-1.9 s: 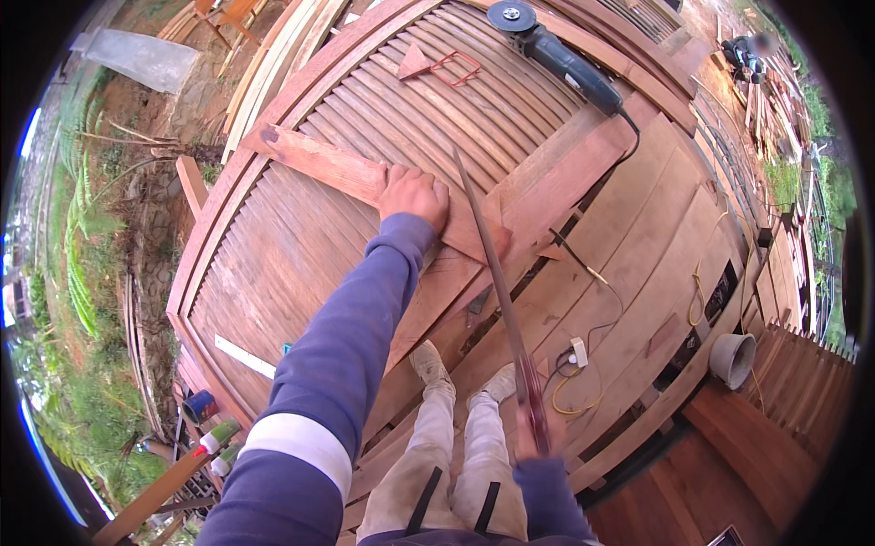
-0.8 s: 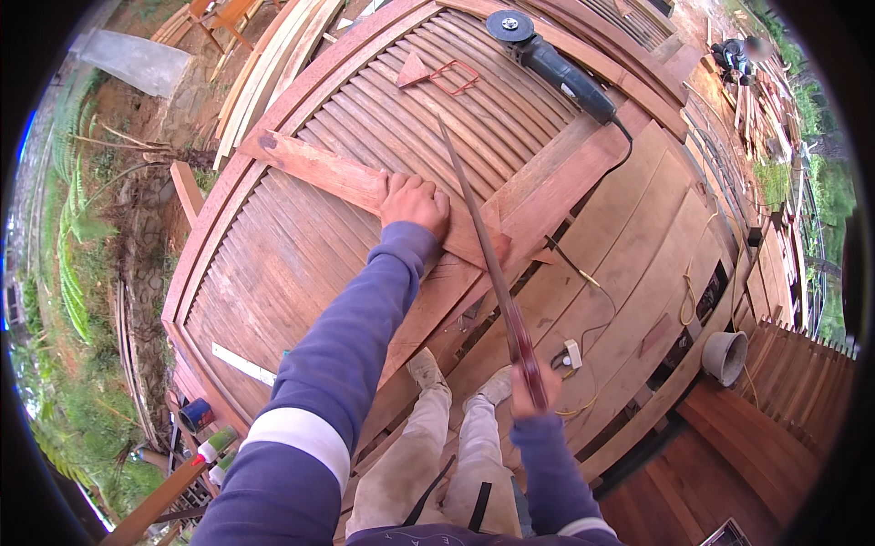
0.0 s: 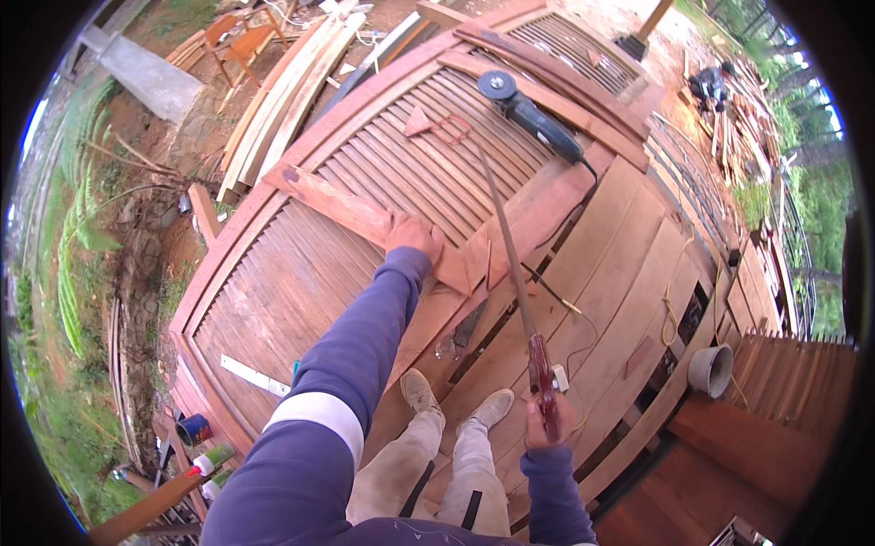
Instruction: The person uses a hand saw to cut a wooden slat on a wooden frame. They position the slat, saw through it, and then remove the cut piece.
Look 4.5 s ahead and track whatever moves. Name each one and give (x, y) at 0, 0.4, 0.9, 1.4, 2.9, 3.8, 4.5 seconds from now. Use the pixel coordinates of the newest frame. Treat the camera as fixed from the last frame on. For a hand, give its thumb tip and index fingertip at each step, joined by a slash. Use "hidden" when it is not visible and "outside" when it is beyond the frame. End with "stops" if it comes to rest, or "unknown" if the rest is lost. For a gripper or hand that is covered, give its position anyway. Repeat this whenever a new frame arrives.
hand saw with reddish-brown handle: (522, 293) (422, 269) (416, 283) (432, 301) (497, 198) stops
wooden slat with mitred ends: (364, 220) (284, 305) (368, 450) (713, 485) hidden (727, 123) (663, 41)
left hand: (434, 227)/(425, 232) (317, 314)/(311, 324) (293, 382)/(339, 413) (748, 456)/(721, 448) (840, 274)/(846, 271) (696, 106)/(689, 109) (648, 34)/(643, 39)
right hand: (530, 405)/(535, 406) (442, 374)/(443, 362) (419, 466)/(431, 424) (624, 483)/(620, 474) (768, 272)/(763, 273) (744, 130)/(739, 128) (694, 55)/(668, 38)

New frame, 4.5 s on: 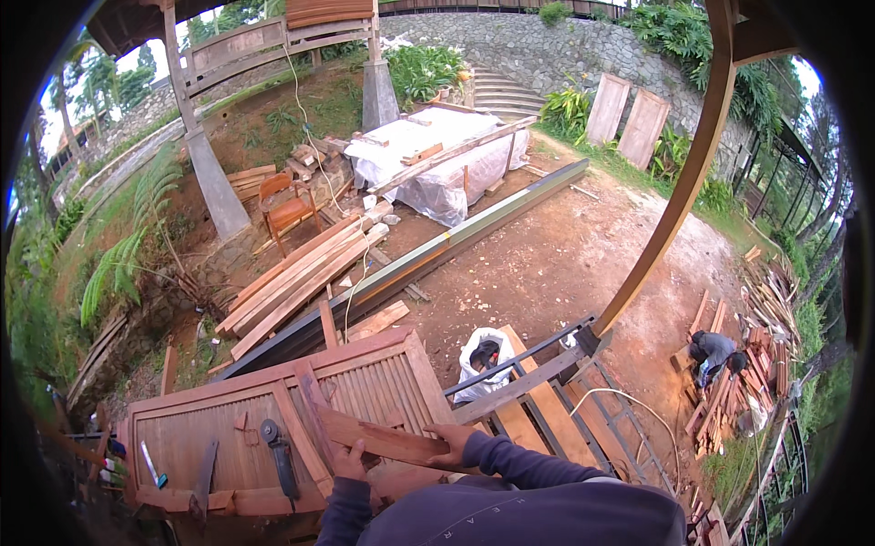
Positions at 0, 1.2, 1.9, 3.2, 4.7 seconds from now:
wooden slat with mitred ends: (388, 442) (427, 388) (427, 421) (446, 391) (440, 400)
left hand: (357, 438)/(363, 436) (395, 529)/(384, 522) (408, 471)/(388, 451) (420, 520)/(418, 520) outside
right hand: (430, 461)/(429, 428) (481, 423)/(475, 399) (464, 404)/(453, 374) (446, 398)/(445, 395) (435, 423)/(453, 404)

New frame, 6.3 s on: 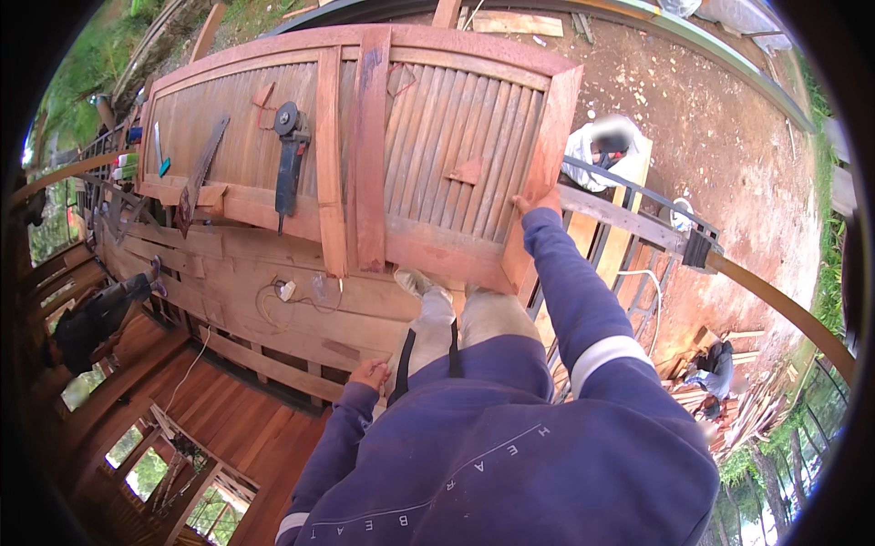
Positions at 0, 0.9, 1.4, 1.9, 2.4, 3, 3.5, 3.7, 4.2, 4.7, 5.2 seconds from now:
wooden slat with mitred ends: (541, 177) (552, 174) (564, 190) (565, 186) (560, 176) (552, 172) stops
left hand: (384, 365)/(384, 362) (422, 307)/(420, 295) (450, 244)/(447, 221) (482, 263)/(485, 236) (511, 295)/(530, 271) (507, 295)/(525, 272) (507, 292)/(525, 271) (508, 288)/(525, 269) (503, 281)/(523, 256) (514, 248)/(535, 205) (510, 255)/(531, 209)
right hand: (515, 198)/(553, 190) (546, 133)/(586, 121) (589, 93)/(595, 102) (587, 88)/(593, 114) (584, 83)/(594, 97) (586, 79)/(584, 99) stops

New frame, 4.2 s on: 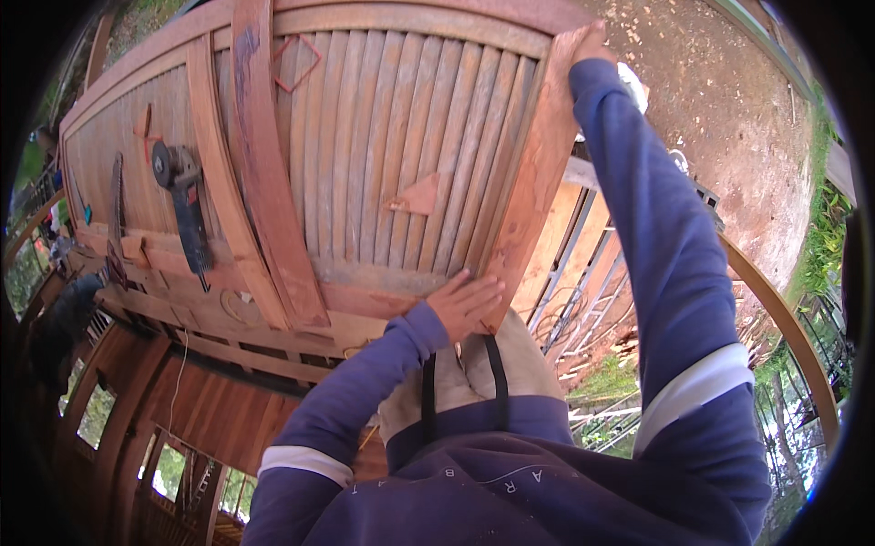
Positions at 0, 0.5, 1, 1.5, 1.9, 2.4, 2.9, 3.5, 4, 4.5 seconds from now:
wooden slat with mitred ends: (540, 171) (536, 180) (535, 173) (541, 176) (533, 169) (546, 139) (531, 60) (550, 164) (542, 168) (539, 181)
left hand: (476, 320)/(500, 291) (489, 279)/(516, 227) (483, 287)/(511, 230) (489, 285)/(519, 227) (488, 278)/(507, 227) (522, 270)/(488, 248) (539, 330)/(476, 314) (527, 293)/(492, 270) (535, 286)/(497, 263) (534, 254)/(496, 235)

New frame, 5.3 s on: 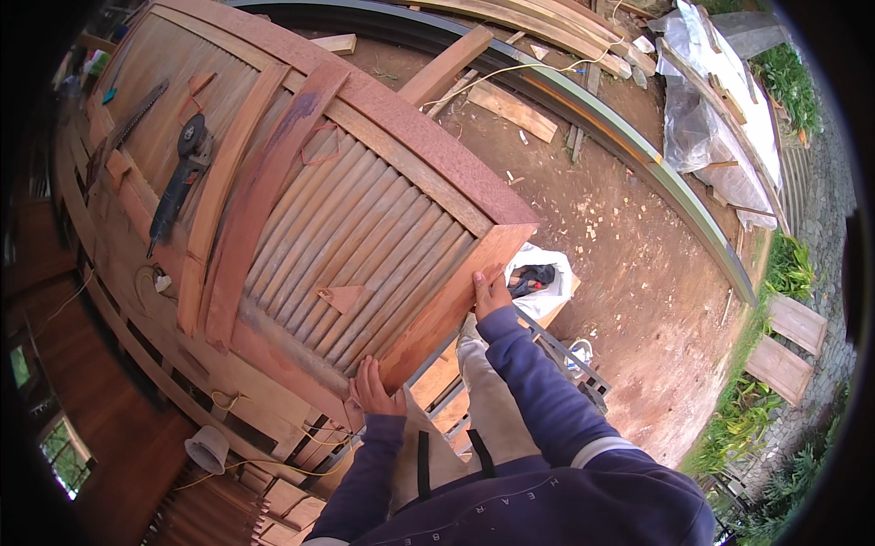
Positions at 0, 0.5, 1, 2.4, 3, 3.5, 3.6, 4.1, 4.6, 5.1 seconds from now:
wooden slat with mitred ends: (444, 313) (447, 311) (451, 310) (440, 318) (444, 313) (436, 315) (433, 319) (437, 316) (439, 303) (420, 323)
left hand: (399, 389)/(374, 360) (400, 388)/(376, 360) (404, 388)/(380, 360) (428, 354)/(398, 331) (439, 348)/(406, 317) (434, 347)/(404, 315) (437, 345)/(406, 315) (438, 347)/(406, 318) (432, 344)/(404, 315) (437, 337)/(405, 310)
right hand: (477, 274)/(492, 265) (482, 276)/(492, 267) (490, 277)/(492, 270) (503, 252)/(508, 244) (489, 266)/(498, 253) (486, 268)/(486, 261) (488, 267)/(489, 258) (487, 268)/(489, 260) (474, 266)/(478, 260) (456, 263)/(455, 237)

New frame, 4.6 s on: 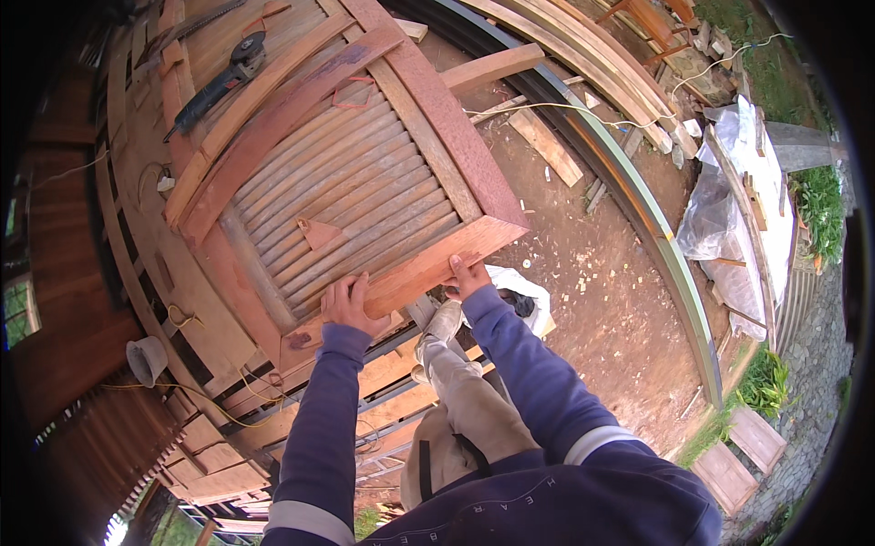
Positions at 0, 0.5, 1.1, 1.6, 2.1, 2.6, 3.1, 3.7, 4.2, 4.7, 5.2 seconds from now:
wooden slat with mitred ends: (407, 278) (374, 297) (388, 289) (388, 288) (388, 289) (387, 292) (389, 290) (389, 297) (387, 288) (399, 296) (399, 296)
left hand: (386, 315)/(369, 275) (393, 309)/(372, 271) (401, 297)/(380, 262) (400, 294)/(382, 265) (394, 288)/(382, 265) (400, 296)/(382, 264) (403, 305)/(381, 265) (404, 314)/(382, 274) (400, 312)/(377, 272) (201, 170)/(188, 146) (212, 125)/(204, 101)
right hand: (453, 256)/(459, 255) (435, 241)/(444, 217) (432, 217)/(435, 188) (435, 213)/(435, 186) (437, 214)/(438, 186) (436, 217)/(437, 189) (433, 225)/(434, 193) (431, 234)/(433, 203) (427, 235)/(430, 205) (289, 326)/(317, 290) (266, 317)/(303, 288)

